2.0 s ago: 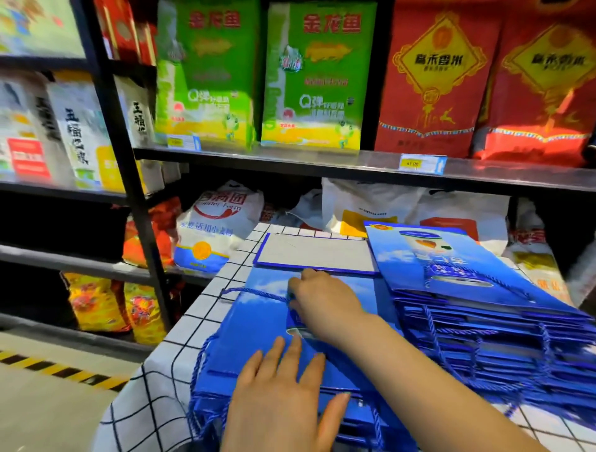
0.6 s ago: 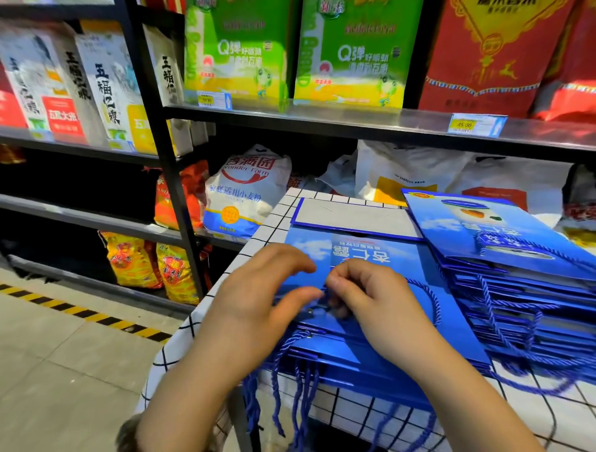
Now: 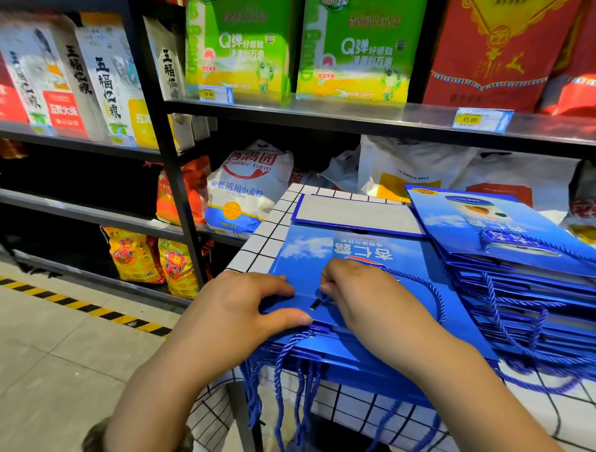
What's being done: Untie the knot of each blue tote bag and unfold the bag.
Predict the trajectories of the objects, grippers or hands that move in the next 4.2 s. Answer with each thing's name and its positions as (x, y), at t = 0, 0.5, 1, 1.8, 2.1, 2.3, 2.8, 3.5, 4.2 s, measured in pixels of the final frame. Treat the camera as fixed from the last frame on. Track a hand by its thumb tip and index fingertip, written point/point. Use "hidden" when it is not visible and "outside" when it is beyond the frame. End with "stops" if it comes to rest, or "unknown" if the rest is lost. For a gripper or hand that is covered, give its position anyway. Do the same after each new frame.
blue paper tote bag with rope handles: (354, 266) (353, 262) (355, 257) (358, 260) (361, 260) (360, 260) (367, 232) (338, 251) (329, 255)
left hand: (311, 325)/(303, 284) (311, 295)/(300, 288) (303, 288)/(294, 305) (311, 308)/(298, 328) (317, 310)/(316, 296) (319, 314)/(315, 306) (309, 267)/(284, 216) (386, 320)/(388, 261) (314, 325)/(306, 291)
right hand: (319, 281)/(324, 286) (307, 281)/(300, 292) (321, 287)/(304, 281) (318, 285)/(315, 294) (319, 284)/(318, 286) (319, 281)/(320, 283) (347, 236)/(328, 214) (462, 261)/(517, 216) (335, 326)/(329, 276)

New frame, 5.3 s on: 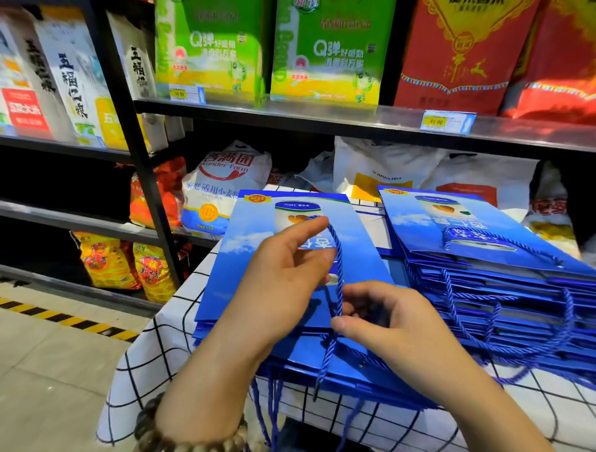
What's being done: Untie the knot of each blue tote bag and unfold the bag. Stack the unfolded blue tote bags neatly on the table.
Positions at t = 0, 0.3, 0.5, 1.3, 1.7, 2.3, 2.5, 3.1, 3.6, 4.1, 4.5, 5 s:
blue paper tote bag with rope handles: (300, 256) (301, 250) (303, 254) (304, 254) (299, 245) (301, 245) (303, 245) (307, 248) (307, 255) (306, 176) (290, 127) (445, 114)
left hand: (332, 249)/(339, 214) (335, 268)/(347, 248) (360, 325)/(354, 291) (360, 309)/(353, 290) (343, 281)/(333, 288) (340, 352)/(329, 342) (335, 322)/(327, 325) (375, 348)/(347, 326) (341, 339)/(329, 339) (185, 170)/(129, 131) (242, 140)/(231, 130) (391, 49)/outside
right hand: (323, 326)/(324, 308) (370, 273)/(373, 279) (375, 286)/(376, 265) (365, 292)/(365, 265) (364, 303)/(350, 296) (348, 309)/(344, 295) (344, 312)/(346, 299) (378, 280)/(379, 299) (416, 344)/(349, 321) (374, 191)/(378, 178) (359, 168)/(364, 152) (497, 84)/(504, 86)

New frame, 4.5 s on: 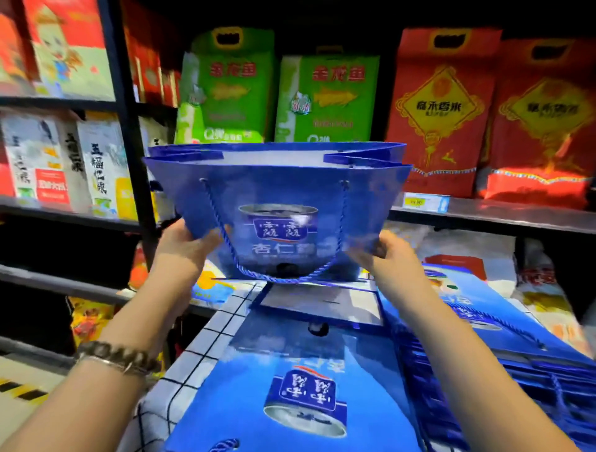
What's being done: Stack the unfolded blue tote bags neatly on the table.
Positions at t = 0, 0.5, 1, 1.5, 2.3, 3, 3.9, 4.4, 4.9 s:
blue paper tote bag with rope handles: (279, 224) (407, 213) (461, 312) (473, 316) (473, 311) (451, 312) stops
blue paper tote bag with rope handles: (307, 363) (307, 363) (307, 363) (307, 363) (307, 363) (303, 359) (300, 350) (305, 351) (294, 338)
left hand: (239, 230)/(231, 220) (361, 161)/(320, 120) (416, 284)/(382, 255) (465, 311)/(450, 307) (476, 333)/(470, 320) (284, 385)/(282, 359) (309, 369)/(320, 342) (323, 335)/(330, 328) (330, 369)/(325, 376)
right hand: (343, 250)/(346, 238) (452, 186)/(458, 187) (481, 294)/(507, 298) (460, 294)/(458, 287) (453, 295)/(440, 280) outside/(286, 377) (286, 428)/(281, 371) (354, 326)/(346, 377) (331, 381)/(336, 385)

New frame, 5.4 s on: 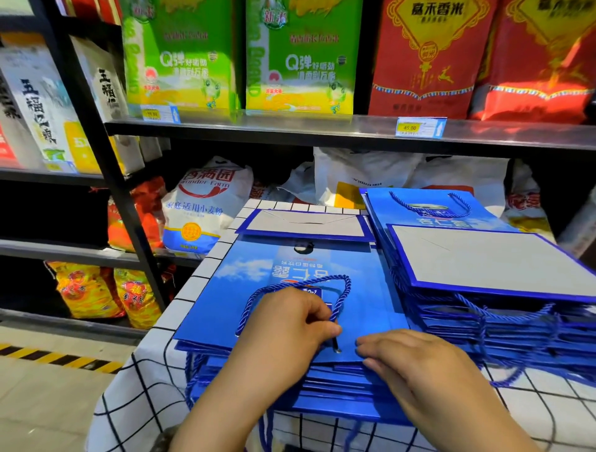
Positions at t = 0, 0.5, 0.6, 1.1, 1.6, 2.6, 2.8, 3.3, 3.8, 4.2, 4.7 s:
blue paper tote bag with rope handles: (300, 275) (301, 271) (300, 272) (298, 273) (297, 272) (300, 271) (300, 271) (295, 277) (297, 266) (226, 176) (313, 235)
left hand: (341, 317)/(321, 334) (358, 317)/(331, 331) (362, 321)/(340, 316) (358, 320)/(366, 282) (331, 314)/(319, 325) (321, 325)/(301, 333) (325, 325)/(309, 318) (348, 376)/(323, 351) (334, 285)/(323, 290) (210, 182)/(194, 160) (241, 253)/(231, 259)
right hand: (370, 342)/(349, 363) (381, 311)/(364, 318) (379, 312)/(362, 317) (364, 315)/(356, 319) (359, 308)/(352, 313) (358, 292)/(349, 294) (350, 317)/(349, 320) (342, 304)/(332, 303) (367, 292)/(367, 270) (220, 350)/(241, 231) (340, 329)/(319, 277)

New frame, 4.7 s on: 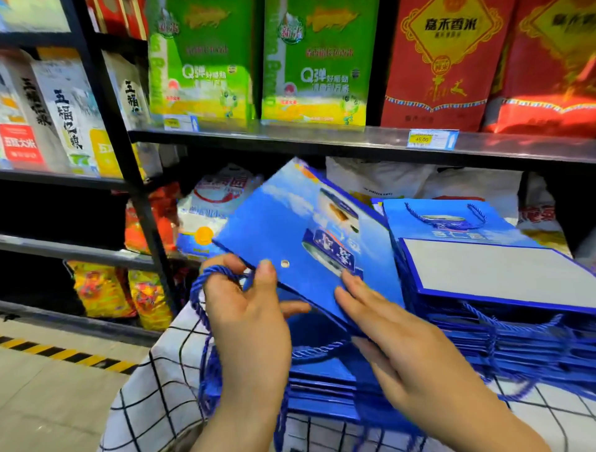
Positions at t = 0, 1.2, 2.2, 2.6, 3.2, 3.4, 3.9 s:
blue paper tote bag with rope handles: (326, 242) (313, 257) (318, 265) stops
left hand: (259, 258)/(250, 263) (366, 303)/(349, 328) (279, 277)/(275, 234) (266, 317)/(263, 285) (258, 310)/(258, 285) (260, 310)/(260, 284) (260, 292)/(255, 270)
right hand: (351, 335)/(331, 283) (357, 269)/(372, 295) (265, 267)/(264, 276) (276, 285)/(275, 294) (282, 266)/(270, 269) (280, 266)/(267, 267) (282, 265)/(274, 252)

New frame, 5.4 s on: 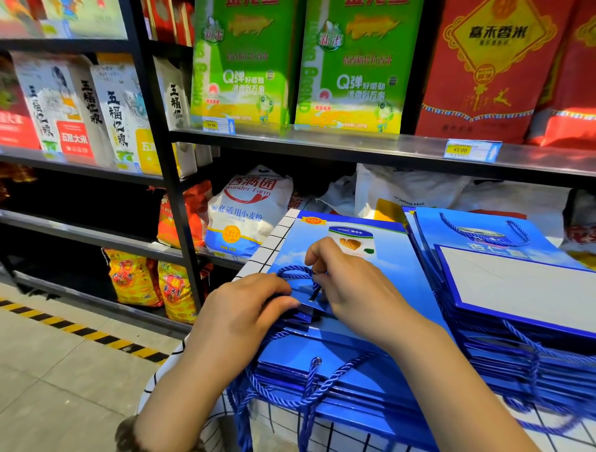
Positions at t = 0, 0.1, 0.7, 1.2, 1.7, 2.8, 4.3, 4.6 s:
blue paper tote bag with rope handles: (350, 270) (351, 270) (350, 269) (352, 270) (355, 272) (341, 255) (506, 271) (497, 270)
left hand: (297, 297)/(292, 295) (298, 296)/(294, 291) (315, 304)/(306, 307) (306, 316)/(298, 325) (314, 279)/(314, 274) (295, 270)/(299, 256) (480, 240)/(441, 222) (443, 231)/(424, 206)
right hand: (317, 276)/(307, 262) (312, 278)/(302, 265) (320, 288)/(297, 256) (320, 298)/(309, 291) (319, 311)/(317, 303) (368, 257)/(374, 226) (531, 247)/(563, 252) (523, 243)/(556, 247)

